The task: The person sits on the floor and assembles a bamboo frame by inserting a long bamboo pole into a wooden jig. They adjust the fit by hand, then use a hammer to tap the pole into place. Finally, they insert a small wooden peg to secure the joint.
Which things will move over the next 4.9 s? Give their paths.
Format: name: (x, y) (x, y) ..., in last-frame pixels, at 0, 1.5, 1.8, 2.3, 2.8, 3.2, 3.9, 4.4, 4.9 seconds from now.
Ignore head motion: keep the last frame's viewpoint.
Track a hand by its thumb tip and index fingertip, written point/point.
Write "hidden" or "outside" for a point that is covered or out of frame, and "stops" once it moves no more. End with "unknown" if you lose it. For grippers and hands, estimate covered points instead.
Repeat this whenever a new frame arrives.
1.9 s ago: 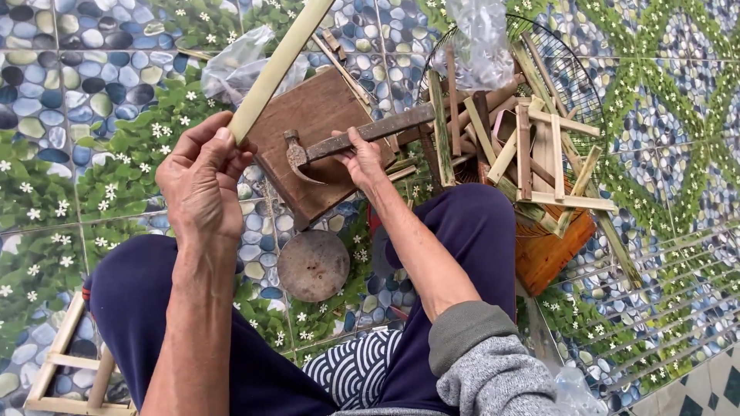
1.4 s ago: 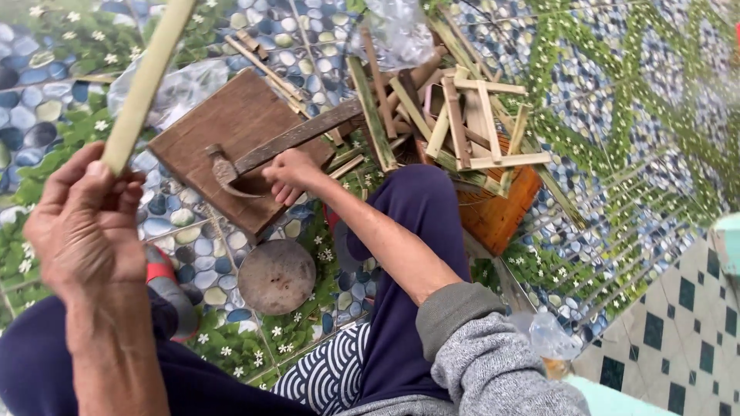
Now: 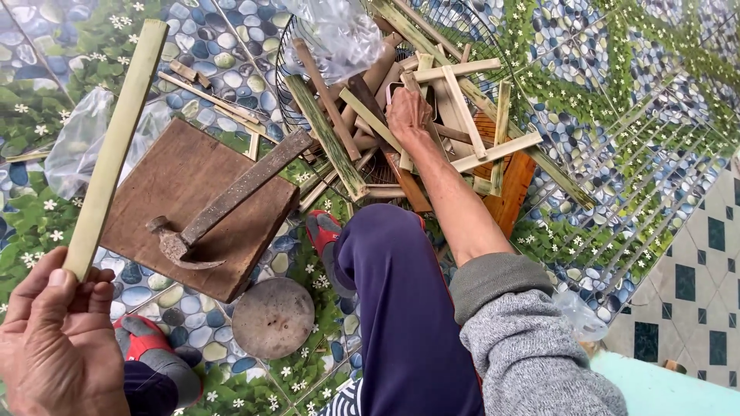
long flat pale bamboo strip: (117, 150) (91, 141) (22, 162) hidden outside hidden hidden hidden (126, 269)
claw hammer: (235, 194) (235, 194) (235, 194) (235, 194) (235, 194) (235, 194) (222, 186) (206, 232) (250, 215)
small rectangular tin of nails: (406, 104) (327, 93) (331, 95) (312, 97) stops
small nail: hidden hidden hidden hidden (196, 202) (213, 236) (201, 249) stops
left hand: (60, 280)/(56, 259) (62, 274)/(56, 257) (75, 270)/(63, 252) (28, 295)/(29, 278) (2, 306)/outside outside outside outside (148, 271)/(146, 260)
right hand: (396, 101)/(399, 109) (334, 88)/(344, 89) (342, 95)/(349, 95) (260, 88)/(252, 70) (197, 195)/(195, 187) (215, 237)/(214, 233) (216, 197)/(200, 188) (172, 226)/(194, 214) (208, 174)/(223, 179)

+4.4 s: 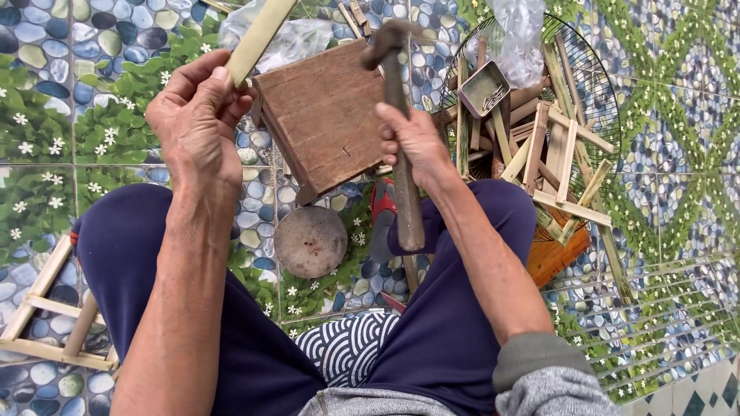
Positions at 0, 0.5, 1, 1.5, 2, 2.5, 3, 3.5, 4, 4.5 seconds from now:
long flat pale bamboo strip: (269, 17) (371, 114) (379, 115) (399, 109) (409, 121) (409, 121) (385, 124) (361, 121) (360, 129) (360, 129)
claw hammer: (399, 129) (446, 134) (457, 131) (465, 130) (467, 131) (464, 133) (462, 133) (457, 128) (526, 132) (533, 166)
left hand: (224, 70)/(221, 57) (290, 142)/(294, 132) (294, 152)/(294, 146) (311, 139)/(310, 141) (341, 147)/(339, 139) (293, 145)/(296, 139) (307, 156)/(308, 153) (303, 151)/(302, 142) (336, 111)/(333, 106) (327, 91)/(326, 84)
right hand: (379, 111)/(386, 115) (441, 89)/(436, 100) (454, 83)/(446, 87) (460, 86)/(455, 92) (460, 89)/(449, 92) (457, 84)/(449, 89) (453, 84)/(448, 82) (449, 80)/(442, 78) (524, 108)/(519, 119) (533, 168)/(546, 165)

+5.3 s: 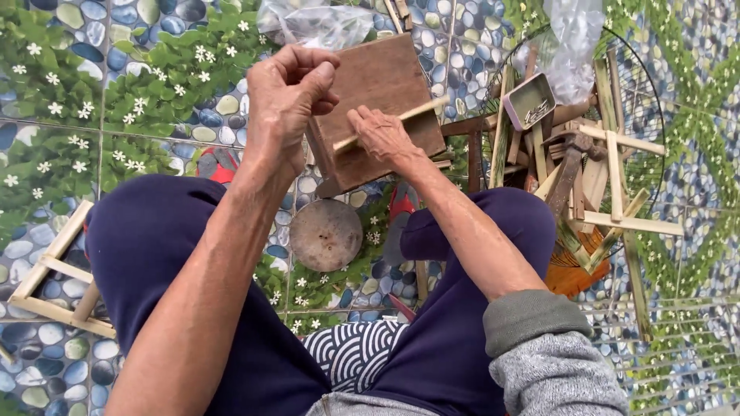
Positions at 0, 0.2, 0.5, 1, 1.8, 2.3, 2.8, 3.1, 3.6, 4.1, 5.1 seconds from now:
long flat pale bamboo strip: (390, 122) (367, 111) (362, 71) (305, 85) (312, 86) (311, 91) (304, 81) (306, 81) (328, 90) (399, 111) (385, 128)
round grey metal disc: (325, 235) (325, 235) (325, 235) (325, 235) (342, 233) (351, 223) (350, 253) (381, 158) (365, 146) stops
left hand: (334, 74)/(334, 65) (355, 99)/(352, 108) (377, 91)/(377, 93) (344, 71)/(344, 62) (341, 75)/(340, 70) (343, 66)/(341, 59) (331, 40)/(333, 36) (333, 45)/(334, 41) (364, 73)/(361, 69) (408, 140)/(407, 138) (377, 106)/(373, 101)
right hand: (358, 129)/(358, 124) (366, 76)/(363, 73) (418, 70)/(396, 61) (363, 257)/(363, 270) (358, 251)/(347, 263) (370, 229)/(374, 235) (362, 249)/(375, 230) (411, 173)/(410, 168) (401, 162)/(414, 169) (421, 88)/(411, 86) (412, 104)/(411, 107)

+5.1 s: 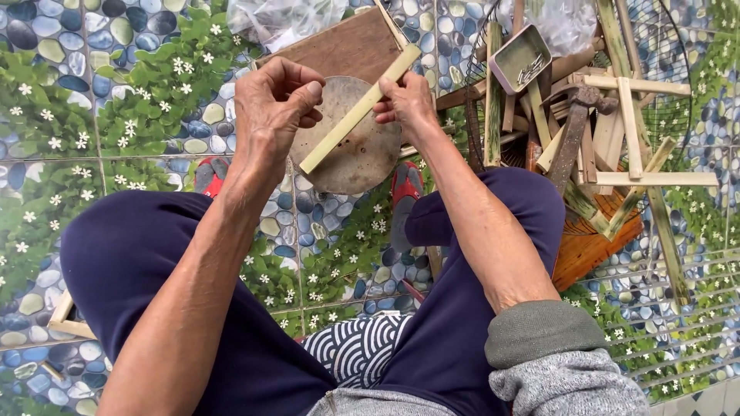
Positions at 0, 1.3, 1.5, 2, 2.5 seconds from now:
small nail: hidden (340, 101) (337, 99) (327, 103) (307, 149)
left hand: (320, 88)/(315, 84) (334, 101)/(331, 99) (339, 97)/(333, 99) (319, 105)/(328, 99) (302, 148)/(298, 149)
right hand: (381, 80)/(382, 83) (344, 100)/(347, 104) (338, 98)/(344, 101) (345, 100)/(339, 91) (359, 88)/(352, 81)

